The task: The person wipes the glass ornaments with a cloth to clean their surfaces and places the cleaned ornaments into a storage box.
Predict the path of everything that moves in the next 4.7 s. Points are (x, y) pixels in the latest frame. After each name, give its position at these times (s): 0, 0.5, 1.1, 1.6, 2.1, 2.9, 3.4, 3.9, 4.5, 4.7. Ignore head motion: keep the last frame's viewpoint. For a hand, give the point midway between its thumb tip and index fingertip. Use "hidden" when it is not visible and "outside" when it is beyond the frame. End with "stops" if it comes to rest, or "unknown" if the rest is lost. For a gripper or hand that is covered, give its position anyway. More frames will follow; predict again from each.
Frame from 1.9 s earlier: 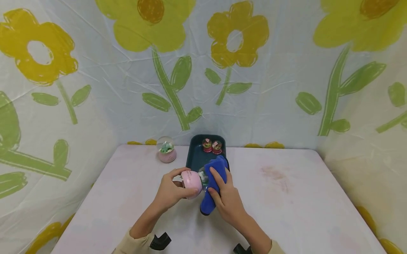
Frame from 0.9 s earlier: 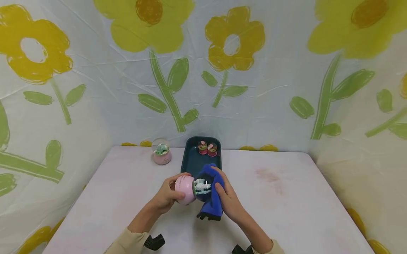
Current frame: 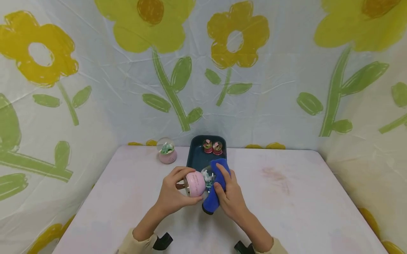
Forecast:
pink-based snow globe with white figurine: (202, 181) (195, 189) (199, 183) (197, 184) (192, 188) (201, 182) (196, 192) (199, 186) (203, 185) (198, 189)
blue cleaning cloth: (216, 186) (215, 196) (217, 191) (214, 193) (211, 198) (214, 189) (213, 199) (217, 194) (215, 189) (213, 193)
left hand: (205, 186) (198, 186) (199, 182) (200, 187) (191, 181) (204, 183) (198, 187) (199, 181) (206, 188) (206, 192)
right hand: (221, 174) (215, 183) (223, 176) (216, 179) (215, 179) (217, 176) (213, 184) (227, 173) (219, 179) (212, 183)

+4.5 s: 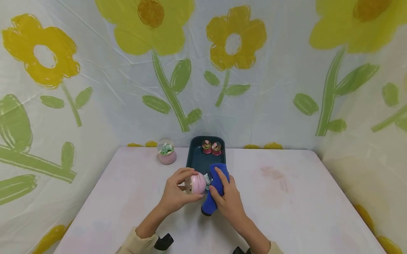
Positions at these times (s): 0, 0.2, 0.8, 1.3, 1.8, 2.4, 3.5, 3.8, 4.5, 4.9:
pink-based snow globe with white figurine: (203, 183) (199, 187) (200, 189) (204, 184) (205, 184) (195, 189) (198, 191) (198, 196) (195, 201) (197, 204)
blue cleaning cloth: (215, 188) (213, 191) (220, 198) (219, 193) (218, 192) (210, 198) (215, 190) (214, 191) (208, 193) (210, 193)
left hand: (207, 186) (206, 190) (201, 188) (204, 186) (206, 186) (199, 186) (202, 189) (208, 195) stops
right hand: (219, 177) (212, 182) (225, 176) (234, 175) (229, 175) (210, 185) (220, 177) (217, 179) (209, 183) (209, 184)

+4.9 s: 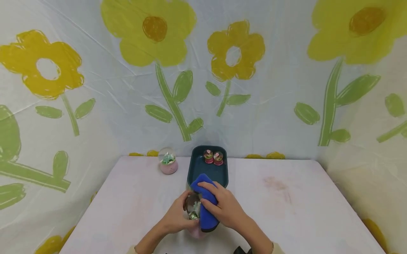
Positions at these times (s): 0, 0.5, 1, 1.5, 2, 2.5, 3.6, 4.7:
pink-based snow globe with white figurine: (194, 213) (193, 198) (190, 186) (200, 197) (197, 197) (196, 194) (198, 201) (195, 192)
blue cleaning cloth: (207, 201) (228, 185) (222, 189) (219, 198) (225, 193) (214, 199) (220, 207) (212, 193)
left hand: (206, 206) (196, 193) (194, 184) (202, 188) (199, 190) (203, 194) (200, 196) (199, 187)
right hand: (206, 192) (233, 175) (229, 178) (226, 182) (225, 183) (212, 190) (220, 187) (212, 193)

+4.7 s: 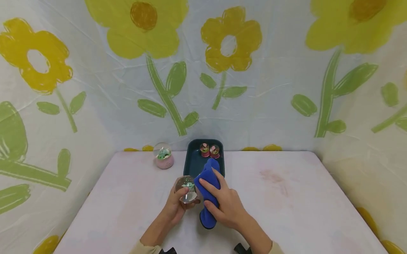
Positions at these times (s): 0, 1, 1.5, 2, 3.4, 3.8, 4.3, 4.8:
pink-based snow globe with white figurine: (191, 189) (189, 194) (189, 200) (192, 196) (194, 191) (194, 190) (194, 194) (194, 191)
blue cleaning cloth: (209, 190) (207, 203) (208, 212) (207, 205) (208, 200) (210, 197) (210, 191) (209, 202)
left hand: (196, 183) (198, 195) (191, 194) (195, 189) (198, 188) stops

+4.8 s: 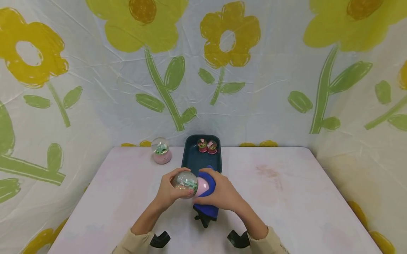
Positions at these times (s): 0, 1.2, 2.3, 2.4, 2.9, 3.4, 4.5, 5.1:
pink-based snow globe with white figurine: (192, 185) (191, 184) (186, 189) (184, 191) (179, 182) (182, 169) (194, 154) (196, 153)
blue cleaning cloth: (207, 196) (204, 195) (203, 193) (203, 195) (209, 193) (212, 198) (214, 202) (214, 203)
left hand: (198, 181) (196, 181) (187, 177) (185, 178) (182, 171) (186, 161) (201, 148) (204, 147)
right hand: (203, 185) (200, 184) (201, 190) (201, 192) (207, 187) (211, 188) (215, 186) (215, 187)

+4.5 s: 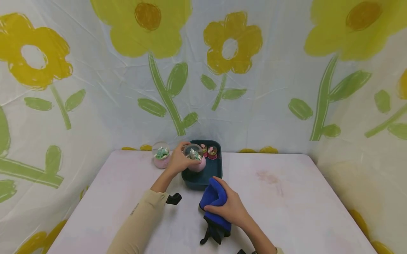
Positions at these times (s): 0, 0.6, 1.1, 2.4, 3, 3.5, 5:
left hand: (202, 152) (204, 152) (206, 151) (208, 151) (209, 150) (200, 147) (162, 156)

